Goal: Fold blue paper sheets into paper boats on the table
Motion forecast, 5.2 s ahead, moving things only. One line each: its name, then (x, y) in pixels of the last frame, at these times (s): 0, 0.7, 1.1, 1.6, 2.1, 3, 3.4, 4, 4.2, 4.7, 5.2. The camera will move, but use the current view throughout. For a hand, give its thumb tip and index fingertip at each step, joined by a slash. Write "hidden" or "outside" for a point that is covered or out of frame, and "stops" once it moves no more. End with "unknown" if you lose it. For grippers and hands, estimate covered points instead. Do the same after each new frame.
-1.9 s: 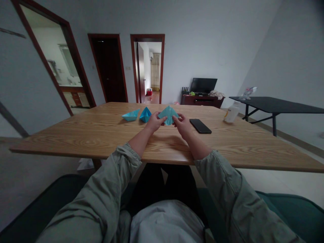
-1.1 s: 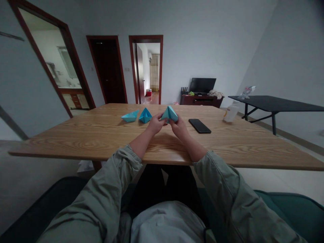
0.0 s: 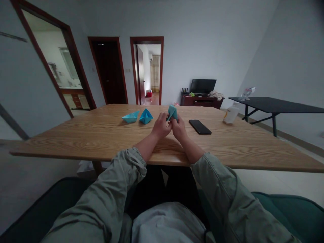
light blue paper boat: (172, 112) (174, 114) (169, 115) (168, 126) (169, 132) (167, 134) (166, 134) (169, 125) (169, 124) (171, 121) (168, 117)
left hand: (171, 122)/(172, 117) (171, 117)/(171, 119) (169, 119)/(166, 119) (168, 130)/(168, 127) (168, 130)/(168, 128) (159, 133)/(159, 131) (161, 135)/(160, 133) (157, 126)/(158, 119) (166, 129)/(166, 122) (169, 124)/(166, 117) (167, 121)/(163, 113)

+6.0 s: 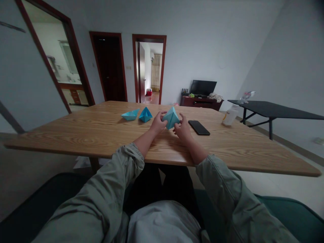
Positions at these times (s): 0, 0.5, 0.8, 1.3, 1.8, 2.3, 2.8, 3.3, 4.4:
left hand: (166, 122)/(167, 113) (170, 125)/(171, 112) (171, 123)/(171, 116) (169, 124)/(170, 123) (168, 124)/(170, 119) (169, 123)/(169, 122) (167, 123)/(171, 124) (170, 126)/(171, 123) (170, 126)/(170, 125)
right hand: (175, 123)/(177, 115) (172, 124)/(178, 113) (173, 123)/(176, 120) (174, 125)/(173, 124) (173, 125)/(174, 126) (174, 124)/(174, 122) (173, 125)/(173, 124) (173, 124)/(175, 121) (173, 124)/(173, 121)

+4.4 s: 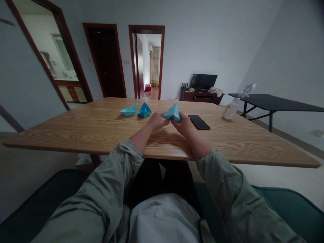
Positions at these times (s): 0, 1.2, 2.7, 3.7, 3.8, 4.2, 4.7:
light blue paper boat: (173, 113) (172, 115) (171, 114) (170, 119) (170, 121) (169, 120) (164, 122)
left hand: (169, 121)/(169, 120) (168, 121)/(170, 115) (164, 121)/(164, 118) (164, 121)/(166, 121) (164, 121)/(165, 121) (163, 119)/(167, 115) (162, 114)/(161, 115)
right hand: (172, 120)/(173, 116) (172, 123)/(171, 121) (177, 121)/(177, 119) (174, 121)/(175, 123) (175, 121)/(175, 123) (176, 121)/(174, 124) (172, 126)/(170, 126)

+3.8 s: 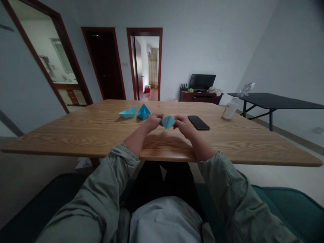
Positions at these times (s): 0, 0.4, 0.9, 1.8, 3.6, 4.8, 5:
left hand: (163, 122)/(164, 123) (162, 120)/(165, 117) (160, 115)/(160, 117) (157, 128)/(159, 125) (156, 116)/(161, 115) (167, 120)/(165, 118) (167, 118)/(164, 118)
right hand: (173, 122)/(174, 124) (175, 122)/(173, 125) (171, 127)/(169, 127) (169, 133)/(169, 125) unknown

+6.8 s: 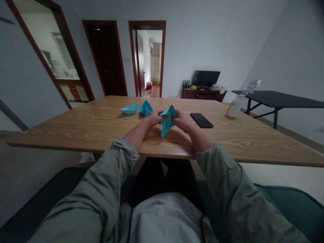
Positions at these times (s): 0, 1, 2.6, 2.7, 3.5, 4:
light blue paper boat: (168, 119) (173, 111) (109, 105) (111, 111) stops
left hand: (169, 117)/(168, 116) (163, 107)/(163, 106) (102, 107)/(101, 102) unknown

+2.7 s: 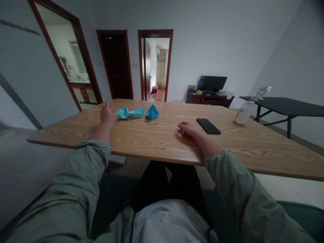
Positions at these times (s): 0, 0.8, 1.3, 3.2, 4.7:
darker blue folded paper boat: (152, 113) (152, 113) (152, 113) (171, 118) (171, 111)
right hand: (179, 126)/(178, 128) (180, 129)/(178, 130) (180, 129)/(179, 130) (176, 124)/(183, 108) (174, 122)/(172, 122)

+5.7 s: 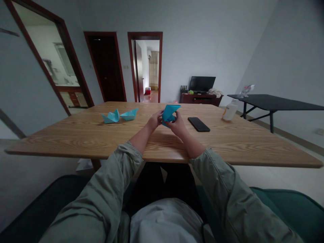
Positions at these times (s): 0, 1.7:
right hand: (164, 122)/(171, 111) (171, 113)/(171, 115)

